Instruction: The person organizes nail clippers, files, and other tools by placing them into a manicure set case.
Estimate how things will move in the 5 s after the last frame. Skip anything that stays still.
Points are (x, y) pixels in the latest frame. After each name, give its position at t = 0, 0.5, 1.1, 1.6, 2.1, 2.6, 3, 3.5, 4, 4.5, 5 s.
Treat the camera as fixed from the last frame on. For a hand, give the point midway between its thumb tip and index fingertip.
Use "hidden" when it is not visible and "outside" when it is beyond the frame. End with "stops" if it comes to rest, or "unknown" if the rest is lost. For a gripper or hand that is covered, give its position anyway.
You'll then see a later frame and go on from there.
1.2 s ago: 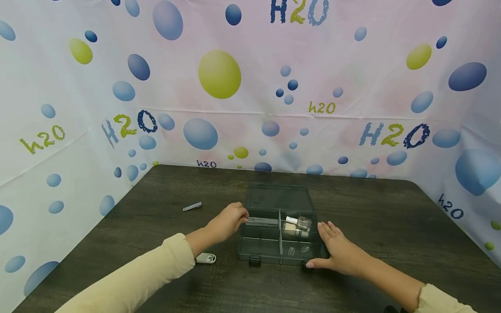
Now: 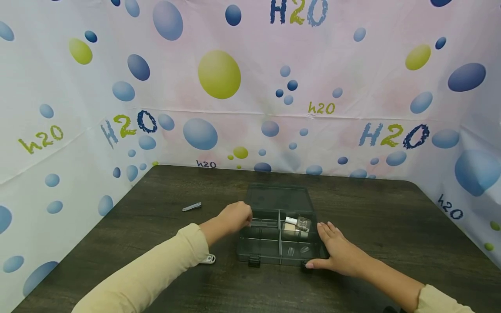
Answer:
large silver nail clipper: (207, 259) (207, 259) (207, 259) (207, 259) (194, 259) (194, 258) (196, 256) (202, 250) (217, 234) (237, 231) (254, 235)
left hand: (249, 227) (246, 219) (223, 225) (200, 242) (190, 255) (188, 260) (189, 259) (194, 253) (208, 239) (227, 237) (246, 239)

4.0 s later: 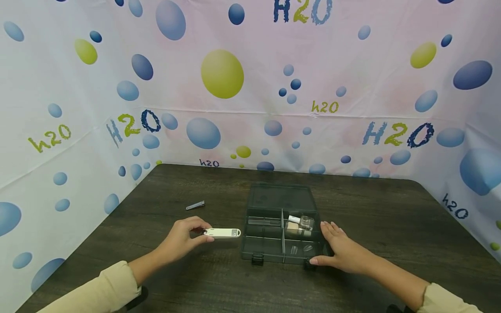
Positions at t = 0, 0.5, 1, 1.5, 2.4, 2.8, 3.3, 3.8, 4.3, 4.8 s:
large silver nail clipper: (222, 232) (241, 230) (258, 234) (264, 238) stops
left hand: (212, 237) (230, 235) (249, 238) (258, 239) (259, 239) (254, 223) (232, 209) (213, 201) (196, 201) (193, 208)

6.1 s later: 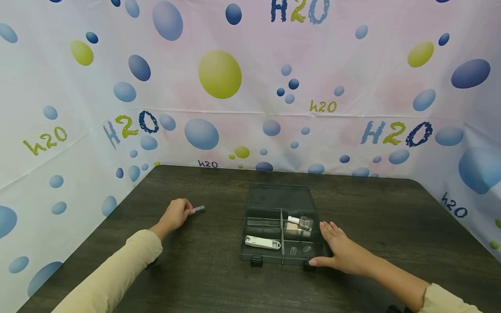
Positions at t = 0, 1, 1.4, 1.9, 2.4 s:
small silver nail clipper: (196, 210) (216, 205) (223, 210) (241, 222) hidden
left hand: (192, 213) (210, 209) (218, 214) (236, 226) unknown

